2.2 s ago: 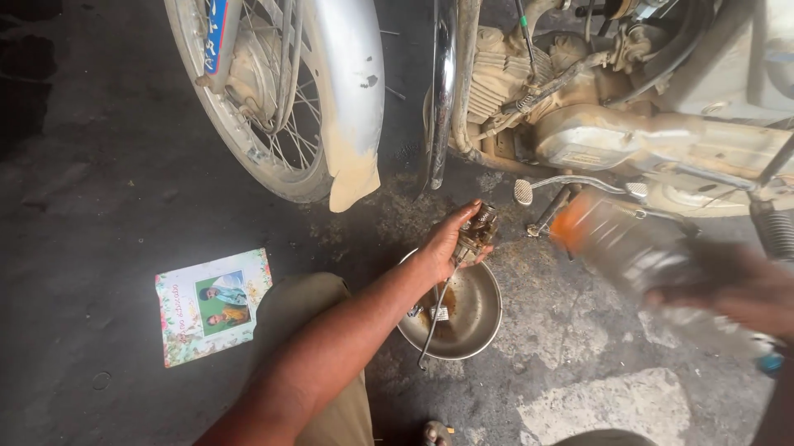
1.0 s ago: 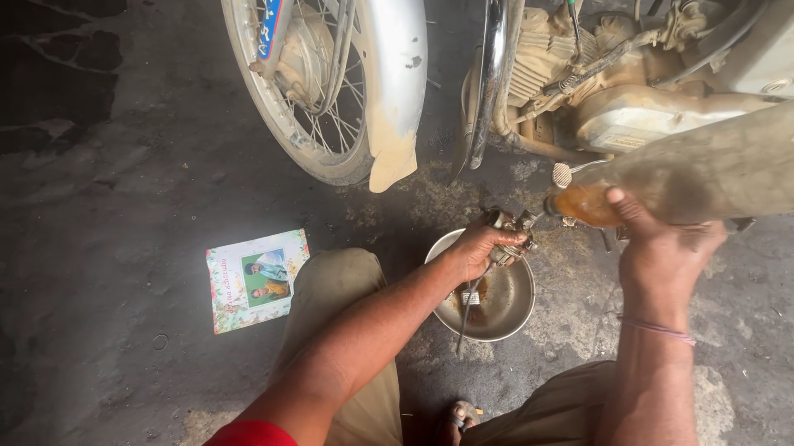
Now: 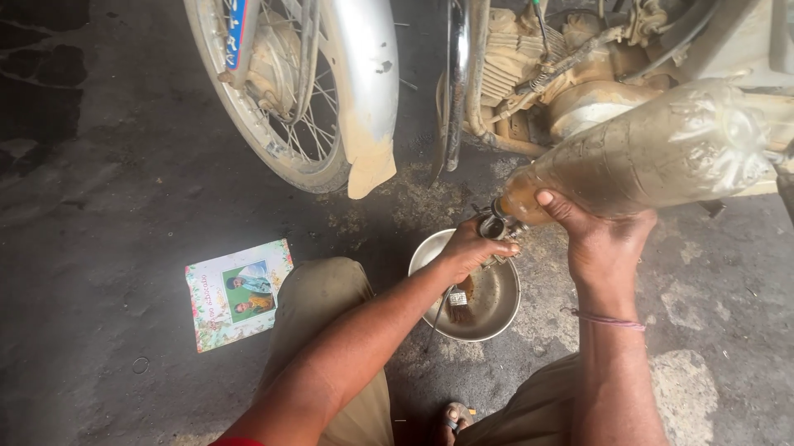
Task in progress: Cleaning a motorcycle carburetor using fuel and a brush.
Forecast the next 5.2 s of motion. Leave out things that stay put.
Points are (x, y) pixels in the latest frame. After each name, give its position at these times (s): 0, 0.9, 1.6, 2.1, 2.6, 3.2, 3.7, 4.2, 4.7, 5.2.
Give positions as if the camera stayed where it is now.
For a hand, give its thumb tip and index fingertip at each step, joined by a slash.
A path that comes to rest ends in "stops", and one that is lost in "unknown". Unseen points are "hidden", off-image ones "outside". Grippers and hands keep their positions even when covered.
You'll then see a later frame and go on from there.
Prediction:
metal carburetor with hose: (496, 228) (499, 228) (505, 217) (505, 219) (505, 220) (504, 221) (506, 225) (506, 225) (515, 232) (496, 214)
clear plastic fuel bottle: (635, 155) (684, 146) (687, 153) (698, 153) (680, 157) (667, 163) (681, 166) (673, 155) (680, 154) (685, 166)
left hand: (518, 251)/(510, 232) (508, 238)/(510, 213) (514, 250)/(499, 199) (514, 240)/(503, 200) (503, 201)/(511, 209) (527, 242)/(514, 225) (512, 261)/(509, 198) (511, 259)/(514, 196) (508, 265)/(520, 206) (486, 213)/(491, 216)
right hand: (550, 186)/(583, 164) (584, 184)/(618, 162) (593, 180)/(616, 167) (598, 182)/(634, 158) (578, 192)/(613, 161) (582, 188)/(620, 161) (623, 184)/(651, 176) (600, 188)/(636, 171) (584, 188)/(624, 161) (591, 185)/(627, 173)

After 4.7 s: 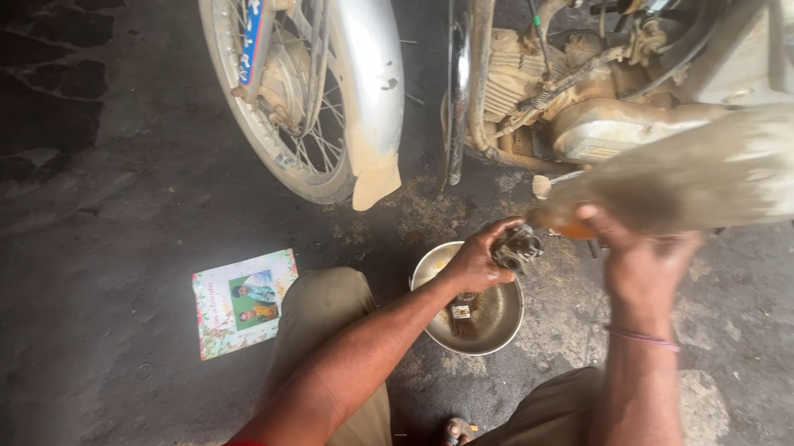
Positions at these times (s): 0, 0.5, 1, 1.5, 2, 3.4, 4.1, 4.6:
metal carburetor with hose: (516, 247) (498, 229) (491, 234) (496, 240) (477, 240) (470, 251) (470, 250) (470, 238)
clear plastic fuel bottle: (676, 173) (681, 185) (685, 187) (781, 205) (577, 308) (608, 357) stops
small paintbrush: (460, 311) (460, 311) (460, 311) (460, 311) (460, 311) (462, 291) (482, 323) (511, 246)
left hand: (510, 280)/(521, 221) (488, 228)/(493, 230) (476, 217)/(503, 233) (461, 204)/(497, 233) (463, 211)/(486, 227) (469, 216)/(471, 231) (457, 211)/(462, 228) (471, 213)/(464, 235)
right hand: (583, 205)/(621, 180) (589, 202)/(624, 191) (597, 208)/(636, 189) (710, 206)/(697, 210) (580, 321)/(575, 314) (454, 291)/(469, 288) (479, 314)/(492, 311) (504, 256)/(503, 238)

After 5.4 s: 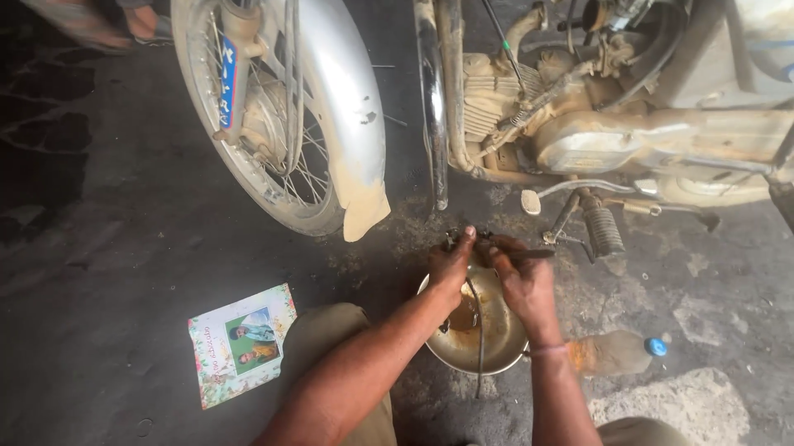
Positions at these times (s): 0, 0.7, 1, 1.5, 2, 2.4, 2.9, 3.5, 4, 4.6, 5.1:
metal carburetor with hose: (473, 249) (467, 248) (461, 248) (457, 245) (468, 253) (464, 250) (462, 249) (469, 249) (463, 252) (468, 252) (457, 244)
small paintbrush: (517, 253) (506, 255) (511, 257) (478, 309) (520, 252) (499, 254) (497, 251) (519, 245) (515, 250) (502, 267) (464, 316)
left hand: (472, 234)/(468, 253) (466, 231)/(459, 247) (464, 231)/(462, 249) (463, 233)/(458, 236) (462, 231)/(465, 239) (461, 234)/(453, 245) (461, 238)/(446, 246) (462, 233)/(461, 243) (462, 236)/(457, 244) (470, 239)/(469, 247) (457, 230)/(456, 237)
right hand: (505, 253)/(500, 241) (496, 252)/(495, 240) (493, 255)/(495, 244) (467, 319)/(477, 322) (500, 235)/(500, 238) (481, 235)/(484, 242) (483, 230)/(484, 237) (491, 226)/(490, 234) (491, 232)/(489, 237) (497, 240)/(497, 243) (468, 228)/(479, 217)

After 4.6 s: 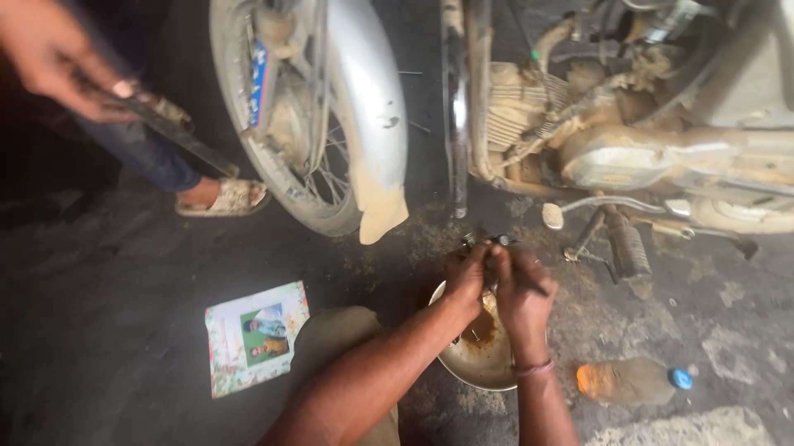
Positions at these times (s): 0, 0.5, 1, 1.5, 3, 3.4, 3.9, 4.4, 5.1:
metal carburetor with hose: (486, 258) (475, 248) (466, 261) (488, 259) (520, 254) (523, 254) (529, 253) (529, 254) (534, 145)
small paintbrush: (521, 275) (479, 324) stops
flat dark metal blade: (174, 131) (174, 131) (437, 266) (516, 307) (590, 237) (591, 221) (624, 222) (626, 220) (691, 119)
left hand: (489, 245)/(487, 253) (475, 235)/(475, 241) (474, 246)/(472, 253) (489, 239)/(488, 242) (534, 259)/(531, 235) (536, 256)/(531, 236) (543, 259)/(535, 235) (547, 258)/(538, 235) (557, 152)/(532, 131)
right hand: (517, 247)/(516, 250) (487, 233)/(499, 222) (338, 251)/(335, 230) (501, 310)/(504, 312) (550, 243)/(554, 236) (540, 239)/(543, 230) (544, 244)/(547, 240) (550, 239)/(551, 234) (575, 142)/(577, 131)

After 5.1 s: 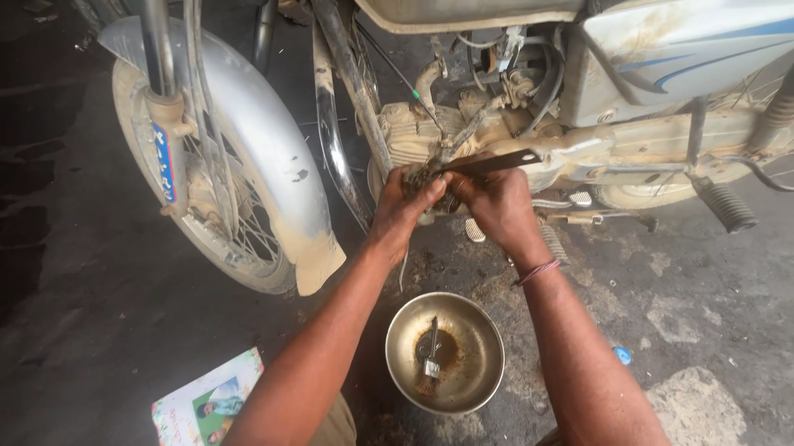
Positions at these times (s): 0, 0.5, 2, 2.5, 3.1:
metal carburetor with hose: (424, 186) (433, 207) (436, 279) (442, 279) (434, 234)
flat dark metal blade: (491, 162) (496, 184) (490, 229) (490, 226) (493, 197)
left hand: (438, 191)/(425, 172) (452, 226)/(438, 196) (417, 248)/(457, 263) (427, 250)/(457, 262) (418, 213)/(445, 225)
right hand: (452, 180)/(453, 169) (451, 193)/(453, 183) (459, 255)/(458, 249) (460, 254)/(458, 245) (456, 215)/(456, 209)

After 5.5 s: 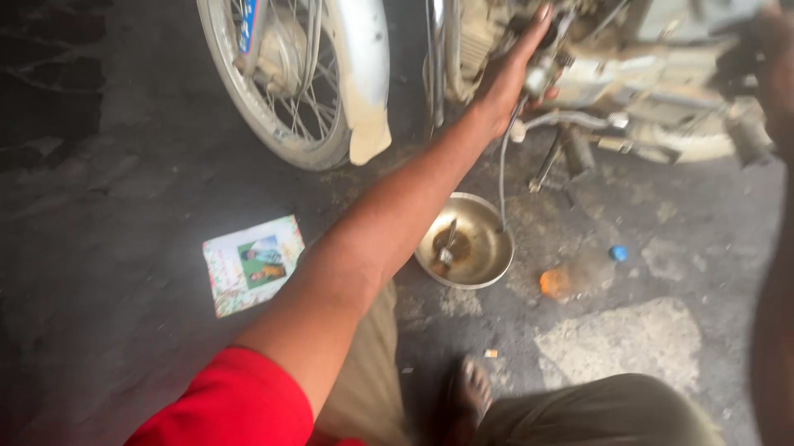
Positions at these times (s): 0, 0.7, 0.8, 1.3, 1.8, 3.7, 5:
metal carburetor with hose: (545, 68) (492, 126) (493, 130) (484, 140) (497, 140) (526, 153) (518, 130)
flat dark metal blade: hidden (567, 88) (567, 101) (554, 102) (570, 92) hidden (691, 59)
left hand: (544, 21)/(558, 44) (489, 92)/(503, 117) (486, 95)/(501, 118) (479, 100)/(500, 133) (494, 102)/(508, 133) (504, 121)/(508, 129) (501, 96)/(540, 127)

